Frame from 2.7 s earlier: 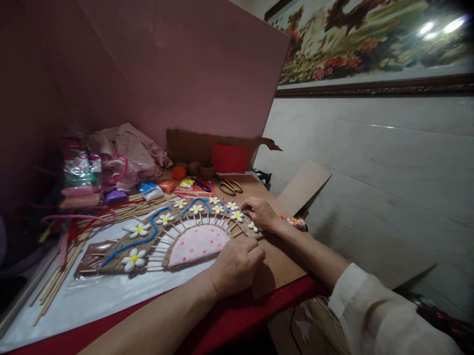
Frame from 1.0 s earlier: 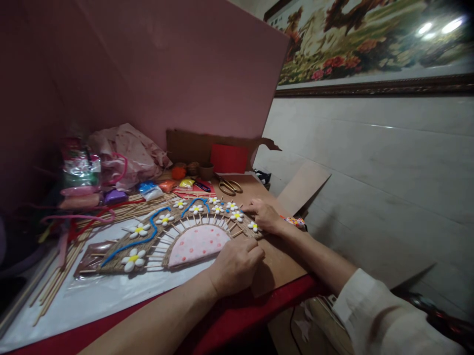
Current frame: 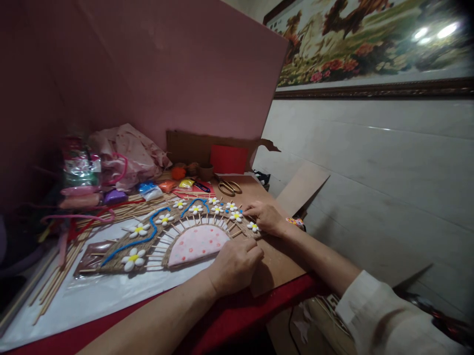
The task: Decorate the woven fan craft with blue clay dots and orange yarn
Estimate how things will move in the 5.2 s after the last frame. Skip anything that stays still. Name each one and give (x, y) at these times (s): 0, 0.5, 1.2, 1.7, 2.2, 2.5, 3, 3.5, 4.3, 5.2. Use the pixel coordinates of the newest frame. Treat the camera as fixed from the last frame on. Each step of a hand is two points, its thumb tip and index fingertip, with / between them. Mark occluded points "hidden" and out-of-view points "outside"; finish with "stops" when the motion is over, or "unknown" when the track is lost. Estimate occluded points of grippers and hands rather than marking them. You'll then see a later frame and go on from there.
small blue clay piece: hidden hidden hidden hidden hidden (265, 233) (265, 236) (267, 229) (262, 219) (249, 212)
short blue clay strip: hidden hidden (250, 231) (252, 241) (252, 241) (256, 237) (258, 238) (259, 239) hidden hidden
left hand: (257, 254)/(259, 260) (261, 255)/(260, 257) (252, 234)/(254, 229) (262, 241)/(256, 237) (260, 239)/(252, 234) (256, 231)/(256, 236) (260, 234)/(254, 244) (265, 241)/(262, 252) (262, 253)/(270, 259) (262, 254)/(267, 260)
right hand: (253, 217)/(240, 217) (253, 217)/(239, 217) (256, 241)/(254, 233) (260, 246)/(254, 241) (256, 247)/(255, 249) (268, 232)/(265, 238) (267, 233)/(264, 235) (270, 228)/(268, 229) (263, 213)/(264, 220) (252, 215)/(254, 215)

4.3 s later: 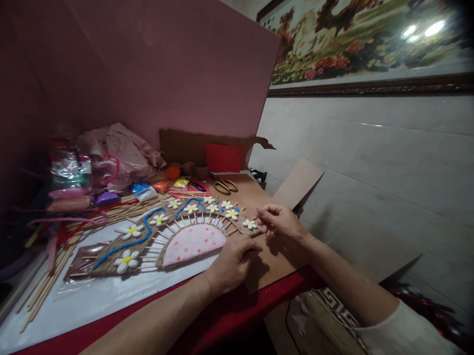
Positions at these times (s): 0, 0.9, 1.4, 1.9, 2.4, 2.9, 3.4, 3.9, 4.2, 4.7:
small blue clay piece: (257, 217) (244, 210) (244, 211) (243, 211) (243, 210) (244, 212) (242, 216) stops
left hand: (257, 251)/(265, 256) (258, 251)/(262, 257) (257, 252)/(262, 258) (260, 262)/(267, 268) stops
right hand: (257, 211)/(259, 218) (247, 213)/(249, 212) (247, 212)/(247, 215) (249, 212)/(243, 213) (250, 211)/(245, 212) (247, 213)/(243, 213) (242, 216)/(238, 216) (243, 214)/(243, 218) stops

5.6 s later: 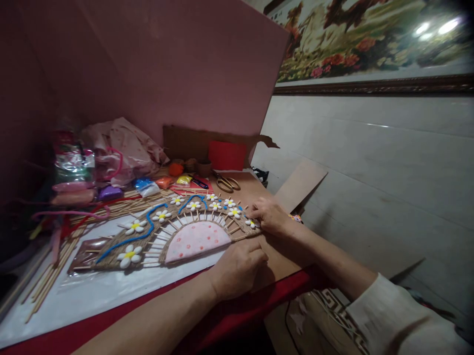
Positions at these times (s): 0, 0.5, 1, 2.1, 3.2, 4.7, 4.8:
left hand: (260, 263)/(266, 266) (261, 262)/(267, 267) (259, 263)/(267, 267) (259, 263)/(267, 267) (264, 256)/(264, 258) (243, 223)/(244, 219) (245, 223)/(246, 220)
right hand: (257, 217)/(249, 222) (256, 214)/(246, 214) (258, 218)/(247, 222) (260, 217)/(249, 224) (261, 217)/(247, 213) (255, 234)/(250, 230) (253, 239)/(247, 228)

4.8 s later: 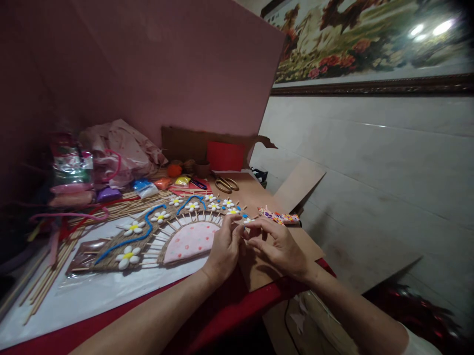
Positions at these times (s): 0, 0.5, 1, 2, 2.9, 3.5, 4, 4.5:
short blue clay strip: (244, 230) (250, 240) (257, 251) hidden (265, 231) (263, 232) stops
left hand: (243, 223)/(244, 220) (253, 231)/(254, 236) (271, 255)/(264, 251) (267, 253)/(263, 254) (271, 267)/(272, 273) stops
right hand: (251, 239)/(245, 228) (254, 237)/(249, 239) (267, 256)/(261, 256) (284, 240)/(284, 240) (265, 227)/(264, 230) (259, 230)/(261, 228) stops

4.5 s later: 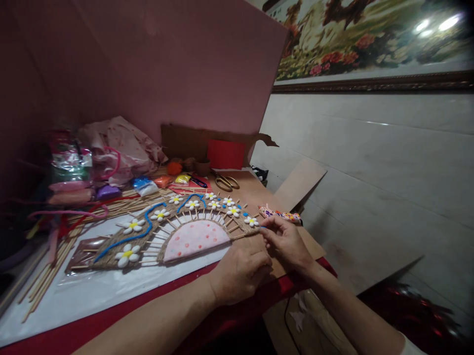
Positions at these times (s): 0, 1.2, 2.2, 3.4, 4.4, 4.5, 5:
short blue clay strip: (261, 228) (250, 227) stops
left hand: (272, 267)/(271, 273) (269, 268)/(271, 272) (242, 231)/(251, 226) (245, 236)/(247, 227) (240, 235)/(242, 233) stops
right hand: (260, 226)/(262, 227) (252, 229)/(247, 230) (253, 229)/(252, 231) (256, 233)/(244, 227) stops

